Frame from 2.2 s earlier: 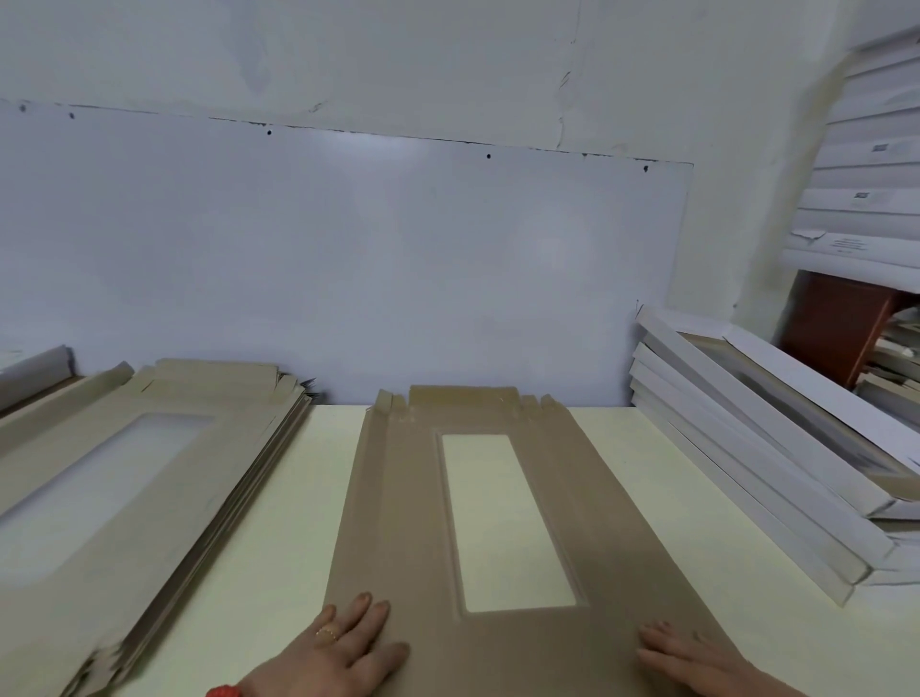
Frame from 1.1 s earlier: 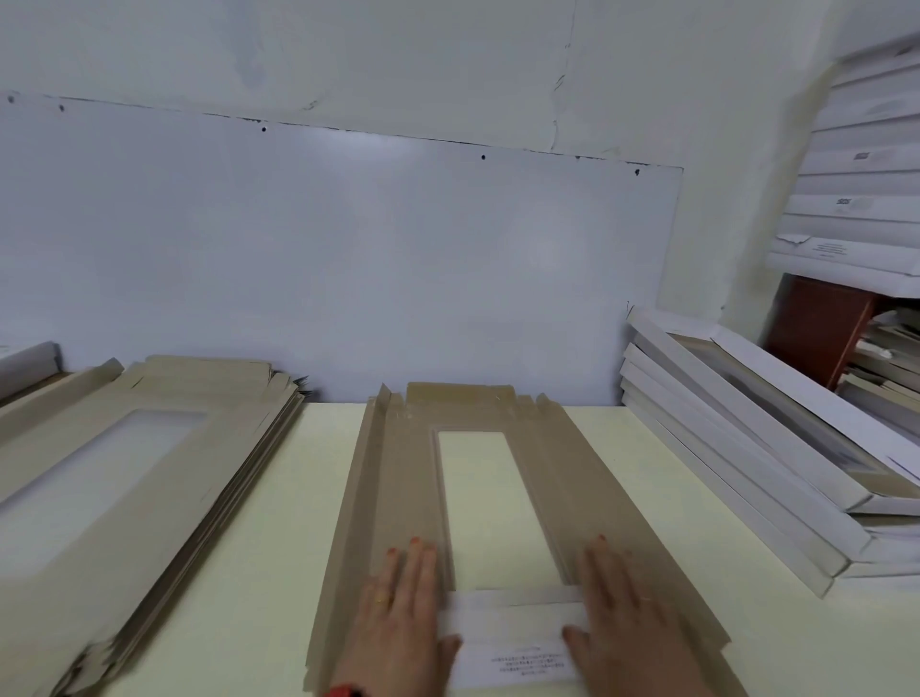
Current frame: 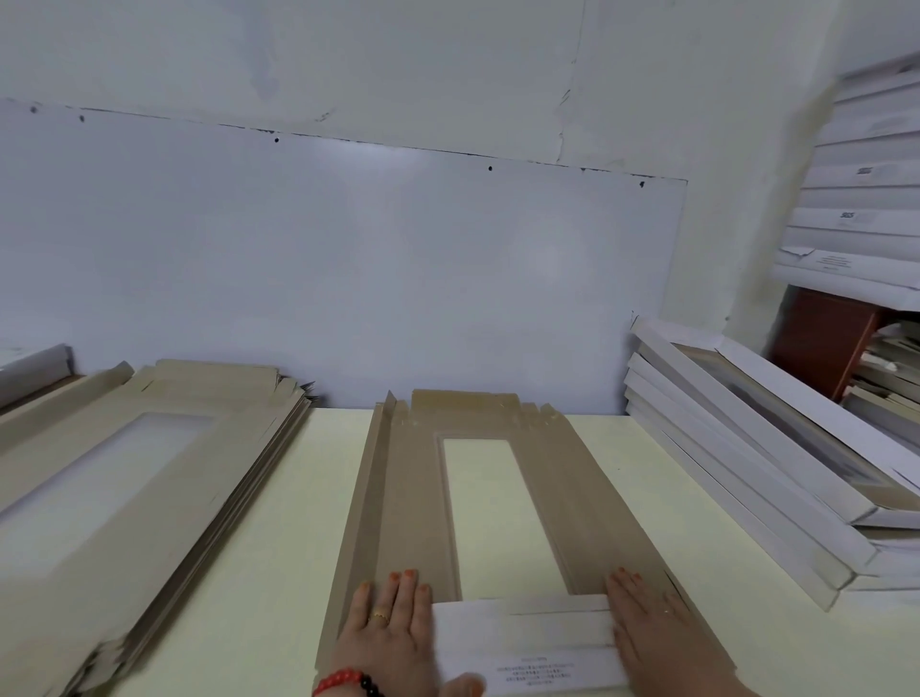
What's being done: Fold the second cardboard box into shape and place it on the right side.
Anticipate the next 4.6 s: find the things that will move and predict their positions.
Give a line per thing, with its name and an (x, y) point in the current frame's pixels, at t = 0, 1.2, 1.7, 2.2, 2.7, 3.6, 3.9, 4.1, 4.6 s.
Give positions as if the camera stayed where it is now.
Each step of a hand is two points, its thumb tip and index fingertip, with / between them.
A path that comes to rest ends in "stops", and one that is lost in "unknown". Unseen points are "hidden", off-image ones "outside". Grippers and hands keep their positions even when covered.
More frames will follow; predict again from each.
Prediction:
brown and white cardboard box with window: (497, 526) (482, 495) (482, 497) (483, 499) (483, 501) (482, 493) stops
left hand: (488, 675)/(425, 572) (450, 632)/(445, 579) (457, 599)/(475, 550) (448, 594)/(454, 559) (395, 607)/(409, 570) (467, 582)/(476, 542) (471, 582)/(462, 534) (447, 573)/(434, 523) (419, 567)/(402, 518)
right hand: (608, 612)/(604, 554) (567, 672)/(553, 580) (534, 660)/(533, 591) outside/(513, 681) (556, 650)/(556, 576) (512, 585)/(508, 531) (480, 591)/(477, 541) (509, 582)/(515, 533) (572, 571)/(584, 529)

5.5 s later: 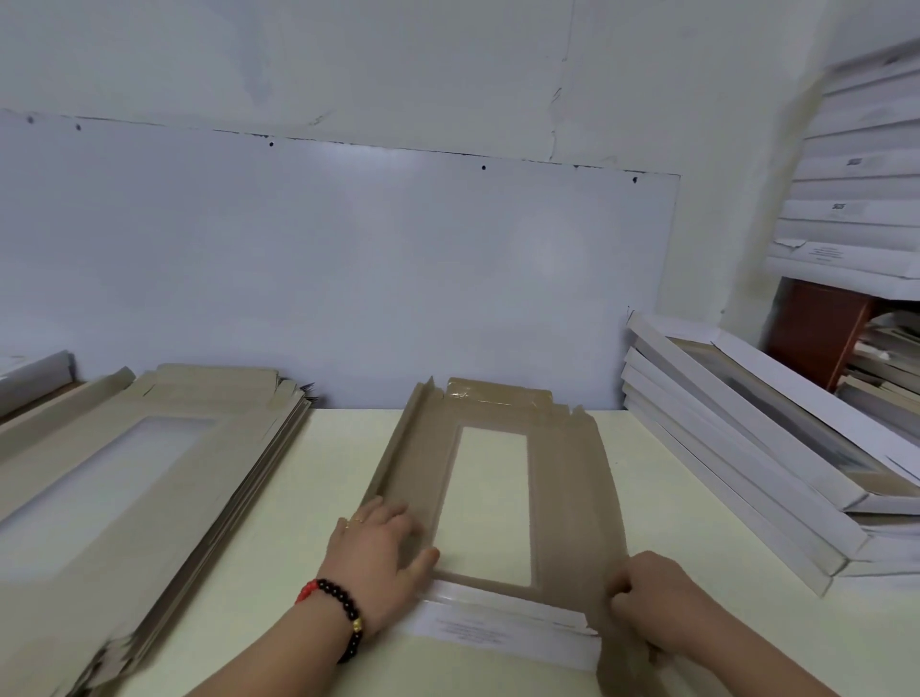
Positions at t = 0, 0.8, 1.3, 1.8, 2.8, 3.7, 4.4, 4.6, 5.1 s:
brown and white cardboard box with window: (489, 503) (466, 497) (479, 507) (496, 492) (508, 487) (483, 498) (502, 490) (497, 490) (489, 490)
left hand: (434, 542)/(425, 520) (561, 644)/(549, 626) unknown
right hand: (639, 608)/(638, 620) (578, 637)/(563, 654) (645, 565)/(629, 553) (658, 579)/(631, 563) (636, 592)/(612, 585) (664, 627)/(599, 577) (612, 621)/(588, 626) (614, 618)/(589, 632) (594, 581)/(591, 553)

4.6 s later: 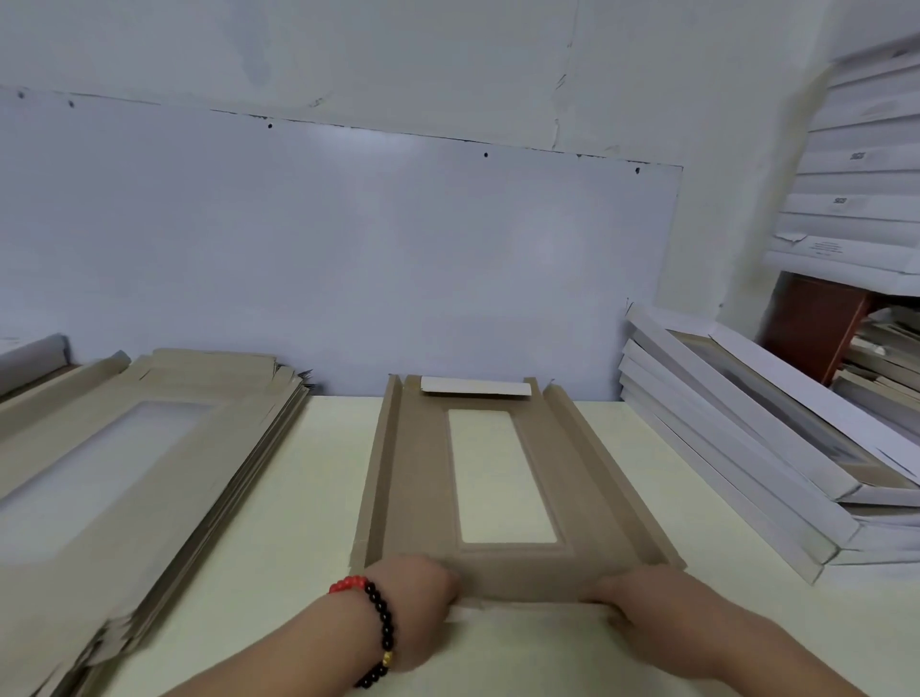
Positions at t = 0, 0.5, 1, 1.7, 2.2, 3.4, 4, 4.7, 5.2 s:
left hand: (434, 606)/(435, 603) (427, 552)/(437, 559) (425, 545)/(431, 522) (547, 660)/(484, 559) (477, 614)/(421, 538) (456, 638)/(445, 624) (481, 611)/(477, 592) (420, 605)/(448, 581) (453, 577)/(457, 523)
right hand: (609, 602)/(585, 616) (591, 567)/(588, 539) (577, 555)/(578, 502) (503, 593)/(521, 536) (553, 572)/(585, 528) (581, 678)/(572, 647) (507, 635)/(498, 625) (565, 645)/(563, 625) (519, 555)/(516, 529)

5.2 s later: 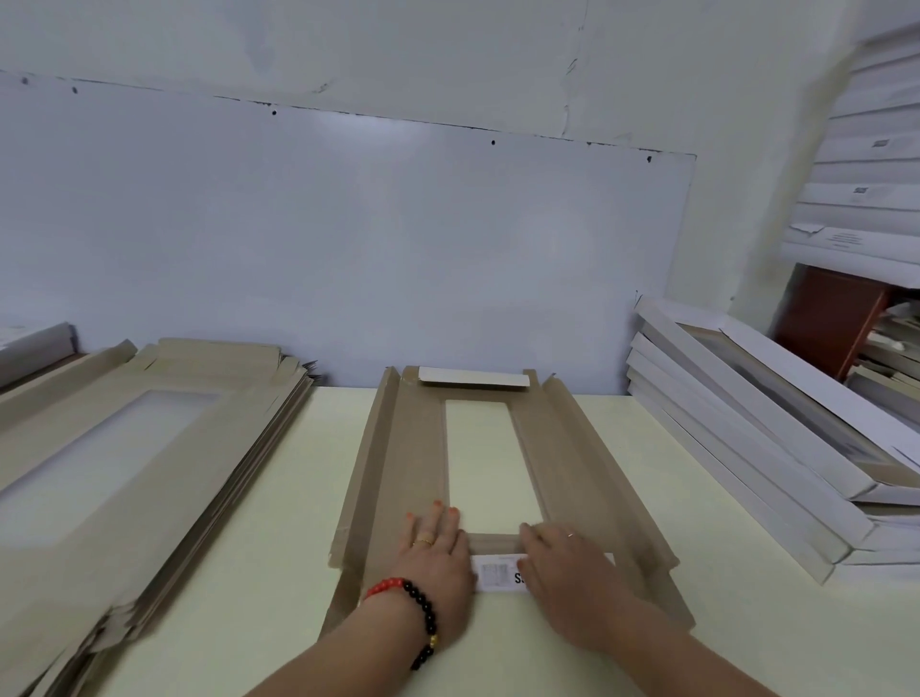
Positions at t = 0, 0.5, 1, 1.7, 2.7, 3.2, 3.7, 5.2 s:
left hand: (456, 570)/(461, 516) (495, 582)/(458, 520) (449, 572)/(428, 528) (454, 625)/(479, 595) (383, 515)/(374, 493) (398, 495)/(392, 508) (399, 528)/(413, 523) (386, 607)/(408, 606)
right hand: (522, 549)/(520, 523) (502, 563)/(519, 513) (564, 553)/(568, 518) (581, 678)/(561, 623) (621, 526)/(626, 544) (617, 534)/(615, 541) (578, 548)/(592, 550) (583, 602)/(601, 599)

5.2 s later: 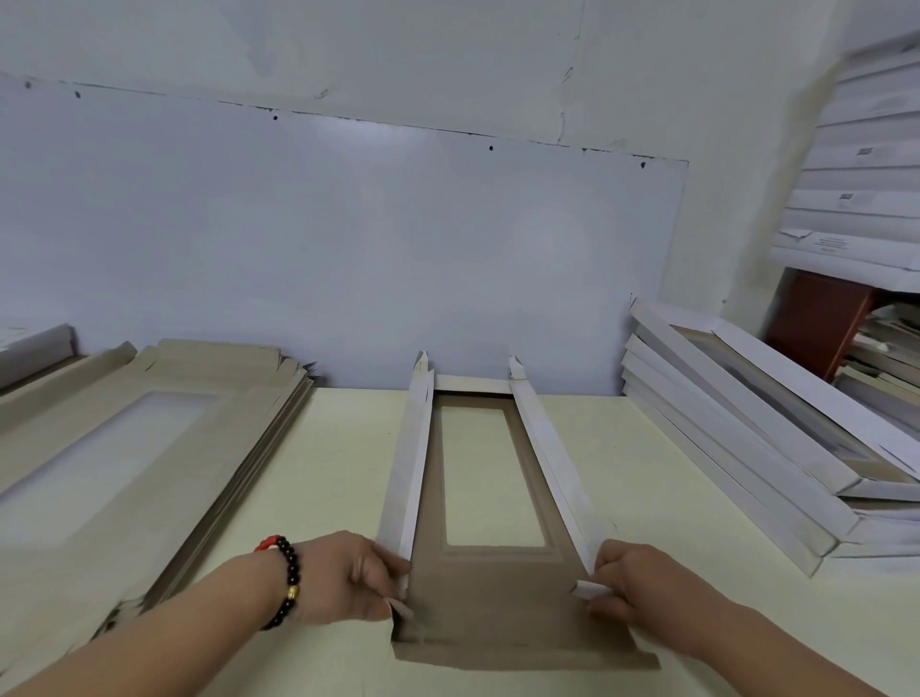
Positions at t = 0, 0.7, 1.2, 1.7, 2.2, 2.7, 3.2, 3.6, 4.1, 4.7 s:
left hand: (389, 600)/(411, 600) (426, 581)/(401, 598) (409, 557)/(406, 571) (401, 562)/(406, 569) (382, 617)/(420, 544) (406, 550)/(410, 558) (408, 535)/(411, 526) (423, 558)/(419, 561) (398, 555)/(424, 549) (481, 564)/(485, 551)
right hand: (581, 595)/(598, 593) (583, 596)/(580, 595) (584, 578)/(597, 595) (599, 579)/(584, 571) (620, 667)/(583, 582) (598, 575)/(586, 576) (597, 567)/(590, 541) (584, 560)/(569, 549) (589, 558)/(576, 564) (515, 562)/(508, 564)

